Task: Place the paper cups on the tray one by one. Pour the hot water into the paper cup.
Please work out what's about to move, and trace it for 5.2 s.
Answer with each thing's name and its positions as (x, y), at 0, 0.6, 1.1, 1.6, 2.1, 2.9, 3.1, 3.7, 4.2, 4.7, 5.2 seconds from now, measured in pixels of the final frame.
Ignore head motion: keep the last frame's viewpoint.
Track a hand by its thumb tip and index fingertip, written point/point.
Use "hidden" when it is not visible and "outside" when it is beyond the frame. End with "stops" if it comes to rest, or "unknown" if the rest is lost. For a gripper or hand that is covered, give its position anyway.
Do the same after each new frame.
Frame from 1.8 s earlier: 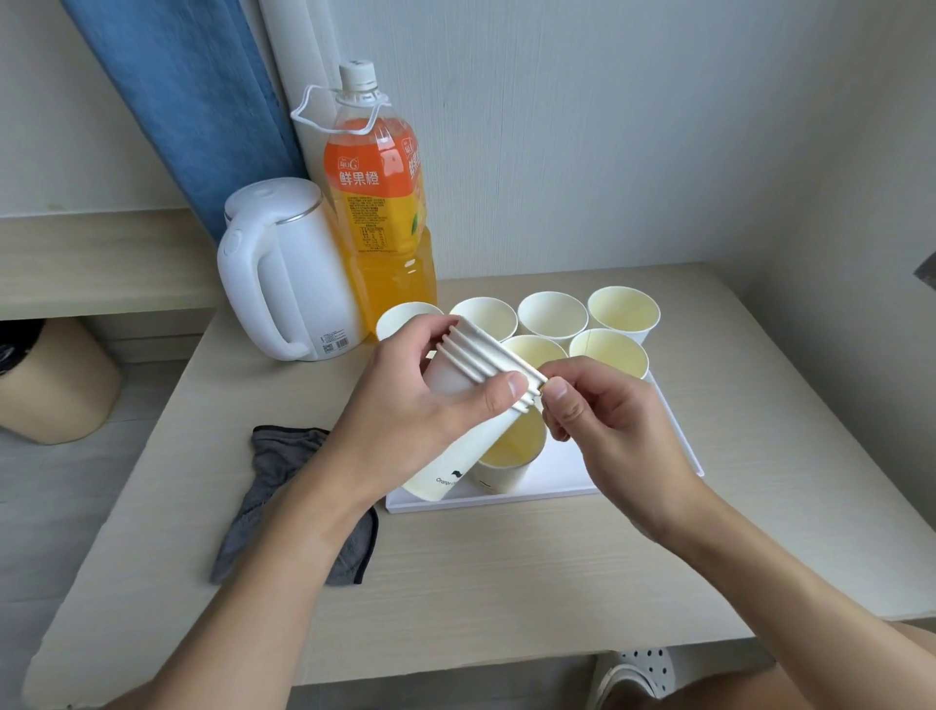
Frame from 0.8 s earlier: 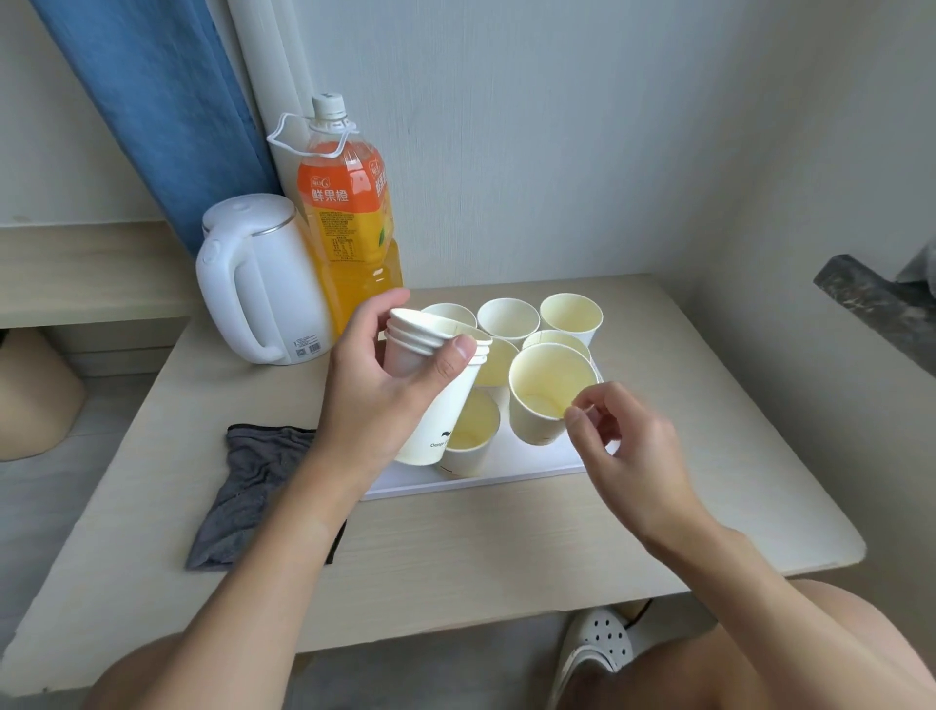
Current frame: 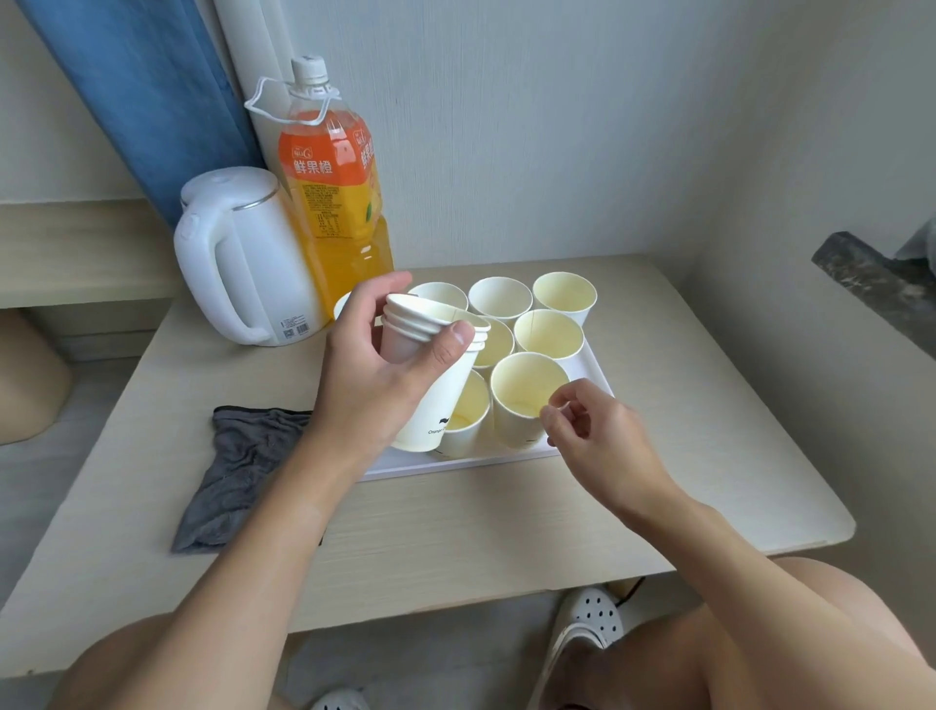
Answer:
stack of white paper cups: (430, 373) (428, 371) (436, 375) (431, 366) (441, 341) (428, 219) (432, 240) (425, 246) (418, 240) stops
left hand: (465, 327)/(418, 272) (464, 329)/(421, 276) (472, 334)/(427, 277) (467, 328)/(422, 269) (465, 306)/(413, 244) (342, 330)/(338, 334) (336, 327)/(325, 330) (331, 326)/(343, 342) (340, 330)/(360, 345) (359, 334)/(377, 351) (294, 314)/(292, 301)
right hand: (546, 408)/(547, 410) (535, 414)/(540, 419) (534, 419)/(538, 412) (537, 431)/(538, 384) (474, 353)/(484, 287) (437, 233)/(456, 228) (441, 250)/(460, 241) (443, 247)/(459, 226) (658, 302)/(653, 321) (635, 340)/(628, 352) (524, 251)/(509, 242)

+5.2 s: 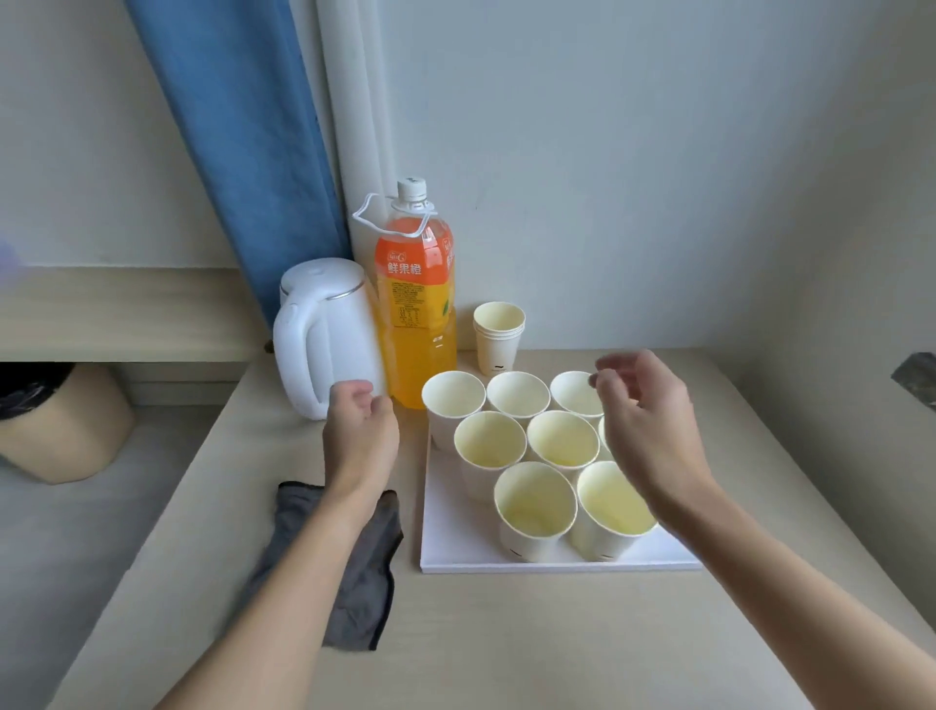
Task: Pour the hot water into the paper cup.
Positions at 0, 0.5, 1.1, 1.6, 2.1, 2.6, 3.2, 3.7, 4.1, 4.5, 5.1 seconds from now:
white electric kettle: (328, 337) (328, 337) (323, 366) (321, 332) (464, 312) (580, 304) (590, 311) (593, 319) (605, 326) stops
left hand: (374, 401)/(372, 387) (325, 363)/(311, 349) (289, 420)/(302, 388) (282, 402)/(253, 348) (402, 365)/(366, 297) (563, 377)/(507, 291) (578, 386)/(528, 304) (579, 394)/(536, 314) (587, 398)/(554, 324) stops
right hand: (612, 368)/(595, 358) (324, 336)/(324, 342) (282, 371)/(302, 382) (321, 325)/(324, 316) (552, 273)/(521, 239) (693, 238)/(662, 205) (654, 199)/(626, 205) (625, 213)/(599, 225) (619, 223)/(597, 231) (624, 229)/(595, 235) (619, 228)/(589, 235)

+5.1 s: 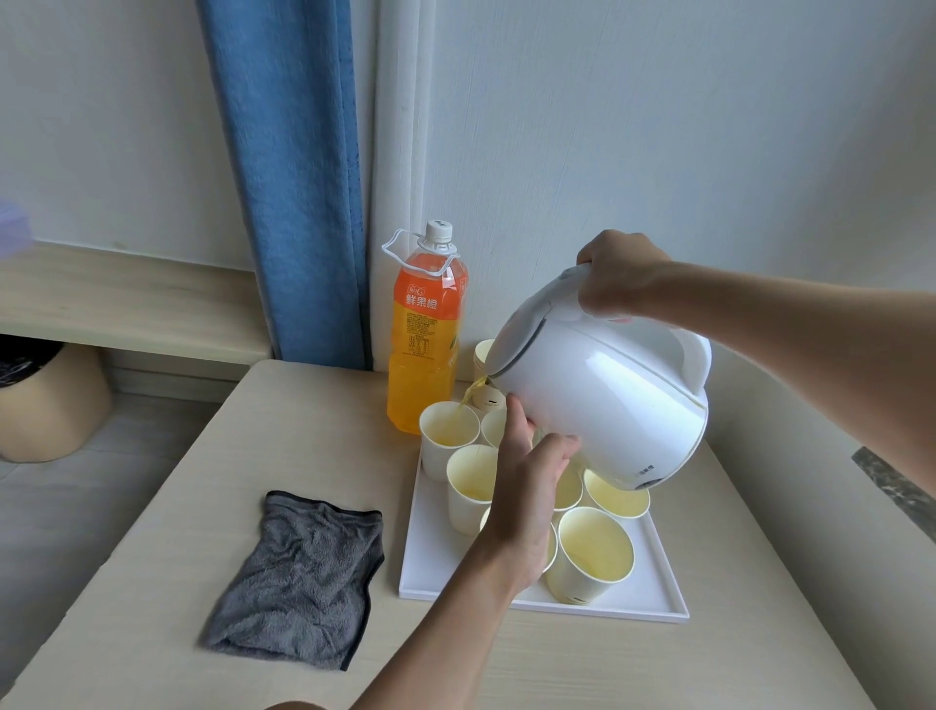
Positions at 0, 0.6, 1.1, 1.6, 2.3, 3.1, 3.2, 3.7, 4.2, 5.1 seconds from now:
right hand: (620, 294)/(592, 297) (602, 293)/(579, 291) (600, 292)/(578, 289) (596, 294)/(576, 293) (574, 294)/(572, 295) (578, 292)/(576, 292) (581, 294)/(577, 294) (593, 295)/(582, 292) (579, 294)/(572, 293) (577, 294)/(571, 291)

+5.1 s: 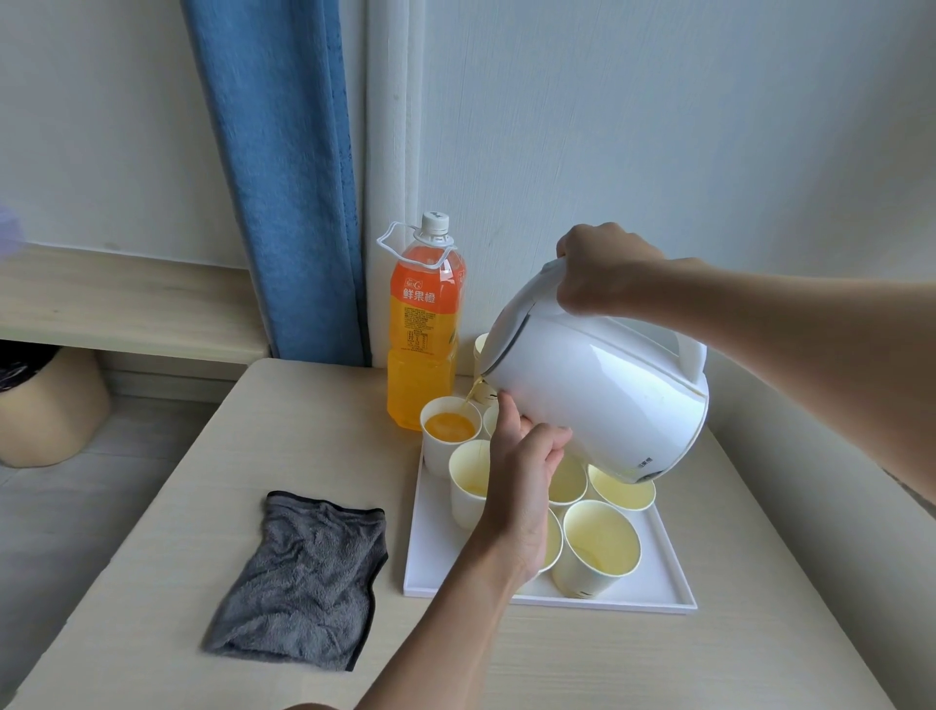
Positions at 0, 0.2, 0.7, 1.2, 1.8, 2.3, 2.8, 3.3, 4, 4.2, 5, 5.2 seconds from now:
white electric kettle: (595, 373) (596, 375) (594, 374) (603, 374) (646, 394) (658, 401) stops
left hand: (571, 437)/(551, 370) (569, 438)/(549, 371) (570, 439)/(551, 373) (579, 438)/(552, 362) (613, 455)/(603, 390) (618, 460)/(611, 402) (624, 463)/(604, 399) (625, 462)/(610, 398) (614, 460)/(616, 406) (622, 454)/(614, 399) (611, 457)/(611, 403) (611, 457)/(609, 404)
right hand: (578, 283)/(571, 280) (581, 287)/(570, 281) (568, 283)/(567, 281) (605, 283)/(590, 280) (625, 297)/(623, 301) (628, 300)/(632, 304) (633, 300)/(638, 306) (628, 297)/(634, 303) (616, 295)/(626, 301) (604, 293)/(626, 301) (600, 295)/(619, 301) (610, 294)/(621, 301)

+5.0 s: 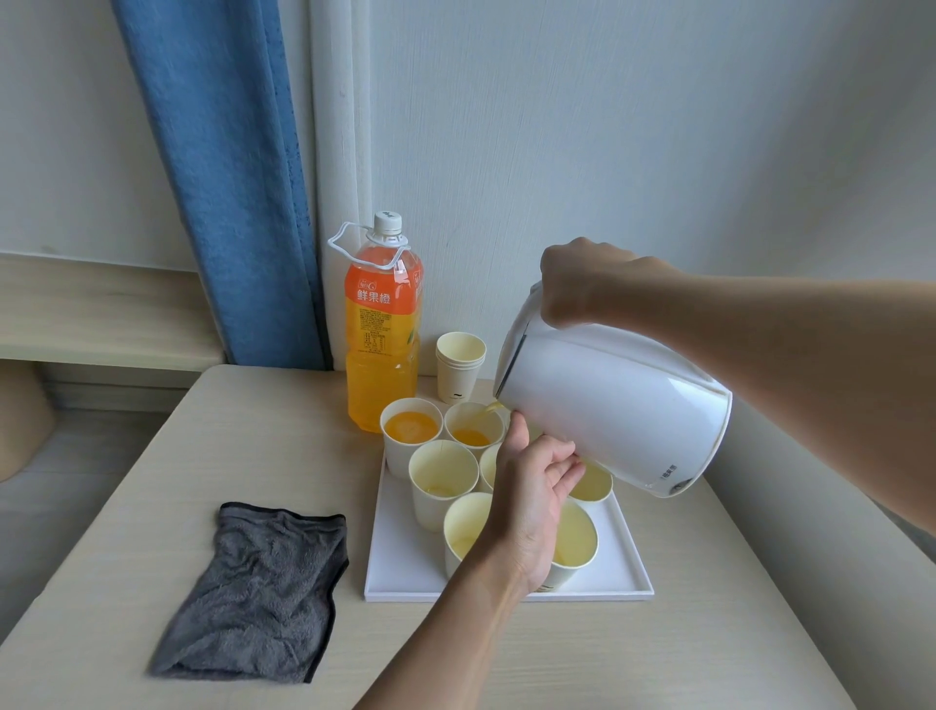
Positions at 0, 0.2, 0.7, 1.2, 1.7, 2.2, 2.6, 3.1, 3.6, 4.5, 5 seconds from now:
white electric kettle: (613, 394) (613, 393) (608, 395) (608, 395) (609, 394) (610, 393) (611, 395) (611, 394) (617, 394) (675, 409) (667, 406)
left hand: (565, 451)/(563, 399) (565, 451)/(562, 399) (570, 453)/(555, 392) (570, 453)/(558, 397) (571, 453)/(561, 399) (571, 453)/(560, 397) (572, 452)/(565, 395) (573, 451)/(562, 396) (573, 449)/(561, 388) (630, 462)/(614, 404) (626, 461)/(612, 411)
right hand: (551, 292)/(568, 298) (560, 291)/(570, 298) (547, 293)/(561, 298) (559, 296)/(561, 299) (553, 295)/(557, 299) (556, 294)/(560, 298) (549, 291)/(562, 297) (547, 292)/(561, 297) (574, 286)/(585, 293) (613, 305)/(626, 311) (609, 310)/(615, 313)

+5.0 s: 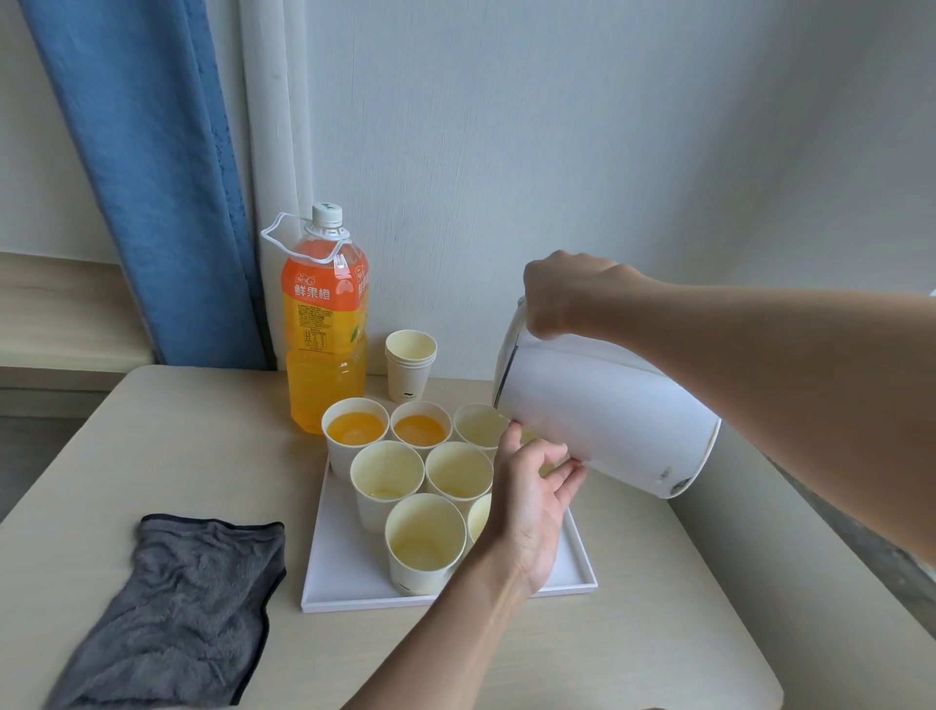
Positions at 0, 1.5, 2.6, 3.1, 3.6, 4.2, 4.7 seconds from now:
white electric kettle: (605, 403) (595, 396) (592, 395) (619, 395) (558, 414) (243, 449) (176, 504)
dark gray cloth: (180, 612) (180, 612) (180, 612) (180, 612) (180, 612) (173, 569) (110, 482)
left hand: (565, 457)/(556, 408) (566, 451)/(555, 423) (565, 451)/(555, 429) (556, 452)/(555, 401) (375, 443)/(393, 408) (218, 588)/(238, 545) (167, 495)/(172, 513)
right hand: (551, 307)/(556, 310) (531, 309)/(529, 312) (524, 315)/(522, 314) (553, 286)/(575, 293) (660, 352)/(634, 324) (354, 409)/(347, 374) (263, 482)/(272, 433)

